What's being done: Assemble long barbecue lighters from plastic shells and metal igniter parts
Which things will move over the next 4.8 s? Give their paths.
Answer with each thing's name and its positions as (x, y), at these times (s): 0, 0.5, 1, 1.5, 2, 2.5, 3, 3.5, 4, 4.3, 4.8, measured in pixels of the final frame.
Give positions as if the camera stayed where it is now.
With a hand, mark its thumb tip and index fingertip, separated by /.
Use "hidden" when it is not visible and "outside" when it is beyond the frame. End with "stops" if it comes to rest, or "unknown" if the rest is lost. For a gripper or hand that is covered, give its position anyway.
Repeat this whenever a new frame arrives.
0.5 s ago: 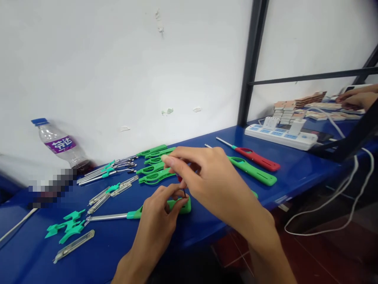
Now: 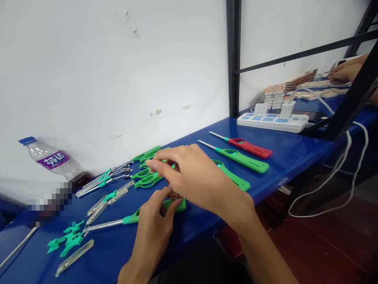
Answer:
small red-handled screwdriver: (162, 183) (162, 185) (161, 186) (152, 190) (155, 190) (161, 191) (159, 188) (155, 192) (158, 192) stops
right hand: (153, 162)/(161, 182) (146, 173)/(159, 189) (151, 172)/(153, 184) (148, 176)/(153, 178) (148, 177)/(155, 180) (148, 179)/(166, 178) (149, 177)/(161, 173) (147, 182)/(161, 182) (145, 183)/(163, 182) (145, 184)/(162, 184) (145, 180)/(167, 180)

